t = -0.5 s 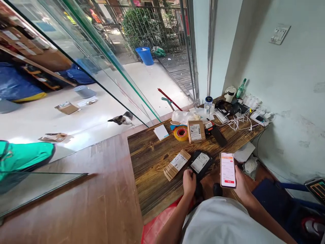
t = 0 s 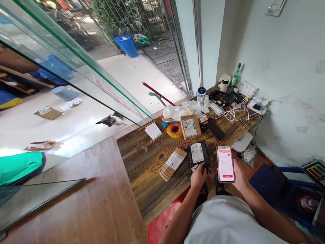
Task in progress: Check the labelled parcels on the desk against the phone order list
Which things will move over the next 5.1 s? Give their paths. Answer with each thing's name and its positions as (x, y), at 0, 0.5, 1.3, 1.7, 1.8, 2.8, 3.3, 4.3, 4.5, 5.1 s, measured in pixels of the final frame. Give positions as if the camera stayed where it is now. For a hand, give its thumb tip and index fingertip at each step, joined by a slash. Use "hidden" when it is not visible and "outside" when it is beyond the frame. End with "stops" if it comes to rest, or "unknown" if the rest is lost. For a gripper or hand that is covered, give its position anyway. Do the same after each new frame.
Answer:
smartphone: (225, 163) (218, 160) (217, 161) (216, 161) (216, 161) (214, 165) (221, 165) (220, 166) (219, 167) (217, 166)
left hand: (203, 170)/(203, 163) (177, 195)/(175, 194) (180, 193)/(176, 192) (180, 193)/(176, 192) (180, 193)/(176, 192) (174, 174)/(161, 165) (174, 172)/(165, 163) stops
right hand: (233, 159)/(223, 159) (219, 172)/(218, 154) (219, 165)/(216, 155) (216, 175)/(216, 155) (215, 177)/(215, 156) (214, 172)/(214, 158) (224, 169)/(221, 156) (222, 184)/(219, 157) (222, 186)/(218, 158) (219, 170)/(217, 158)

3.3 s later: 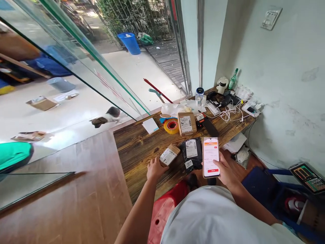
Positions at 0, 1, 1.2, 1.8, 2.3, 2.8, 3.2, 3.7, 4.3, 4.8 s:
smartphone: (211, 157) (210, 157) (209, 158) (207, 158) (207, 158) (206, 158) (205, 158) (202, 160) (204, 162) (208, 161)
long narrow cardboard parcel: (168, 157) (167, 157) (167, 157) (168, 157) (168, 157) (164, 159) (160, 165) (159, 174) (162, 168) (151, 165)
left hand: (167, 166)/(159, 157) (167, 167)/(159, 158) (167, 166)/(159, 157) (167, 166)/(158, 157) (167, 166)/(159, 157) (163, 170)/(154, 162) (149, 169)/(147, 166) (164, 190)/(164, 182) (168, 172)/(159, 158) (151, 173)/(151, 153)
right hand: (212, 160)/(212, 150) (210, 172)/(209, 150) (209, 173)/(208, 151) (208, 160)/(208, 151) (207, 161)/(208, 152) (207, 163)/(208, 151) (205, 162)/(205, 151) (202, 163)/(202, 152) (204, 165)/(204, 153) (209, 164)/(209, 154)

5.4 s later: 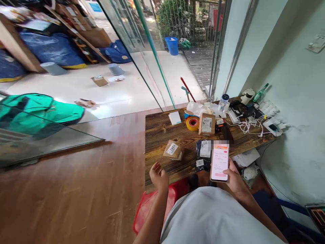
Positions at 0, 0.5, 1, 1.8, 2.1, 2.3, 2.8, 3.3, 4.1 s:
smartphone: (220, 161) (215, 161) (216, 163) (216, 163) (215, 165) (213, 165) (213, 165) (214, 162) (211, 163)
long narrow cardboard parcel: (174, 150) (174, 150) (174, 150) (174, 150) (173, 152) (172, 152) (173, 152) (174, 151) (183, 155)
left hand: (162, 169)/(158, 162) (192, 158)/(194, 153) (210, 165)/(214, 163) (192, 154)/(195, 151) (179, 159)/(167, 156) (178, 158)/(162, 154) (179, 157)/(162, 151) (181, 158)/(172, 155) (180, 165)/(174, 156)
right hand: (223, 172)/(222, 157) (217, 164)/(217, 155) (218, 168)/(217, 156) (214, 178)/(216, 155) (213, 178)/(215, 157) (213, 177)/(214, 157) (213, 176)/(214, 157) (212, 177)/(214, 155) (210, 176)/(213, 157)

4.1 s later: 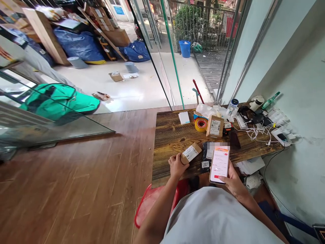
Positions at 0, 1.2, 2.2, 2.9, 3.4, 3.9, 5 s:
smartphone: (219, 165) (221, 162) (222, 157) (220, 154) (217, 154) (222, 157) (225, 155)
left hand: (186, 164)/(181, 154) (218, 162)/(219, 156) (224, 147)/(221, 145) (223, 144)/(220, 143) (215, 155)/(217, 147) (188, 159)/(185, 149) (182, 164)/(180, 156)
right hand: (218, 177)/(221, 159) (226, 164)/(222, 155) (232, 156)/(223, 152) (229, 153)/(221, 150) (226, 151)/(218, 148) (228, 150)/(222, 153) (207, 134)/(223, 132)

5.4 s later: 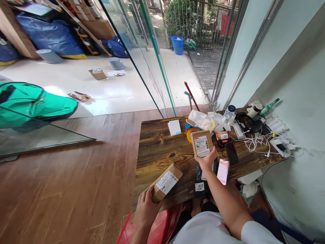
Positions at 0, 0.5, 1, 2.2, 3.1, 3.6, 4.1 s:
smartphone: (223, 171) (223, 171) (223, 171) (223, 171) (224, 169) (231, 173) (252, 176)
black plastic mailer parcel: (203, 178) (203, 178) (203, 178) (203, 178) (208, 173) stops
long narrow cardboard parcel: (166, 183) (158, 183) (157, 184) (160, 183) (158, 173) stops
square cardboard parcel: (202, 144) (179, 154) stops
left hand: (159, 197)/(155, 187) (153, 194)/(146, 183) (156, 199)/(156, 190) (161, 200)/(165, 185) (203, 188)/(212, 181) (205, 187)/(214, 180) (199, 173)/(201, 172)
right hand: (196, 156)/(213, 146) (179, 167)/(192, 150) (180, 167)/(193, 150) (192, 167)/(201, 156) (218, 177)/(229, 173) (225, 179)/(229, 175) (273, 192)/(246, 167)

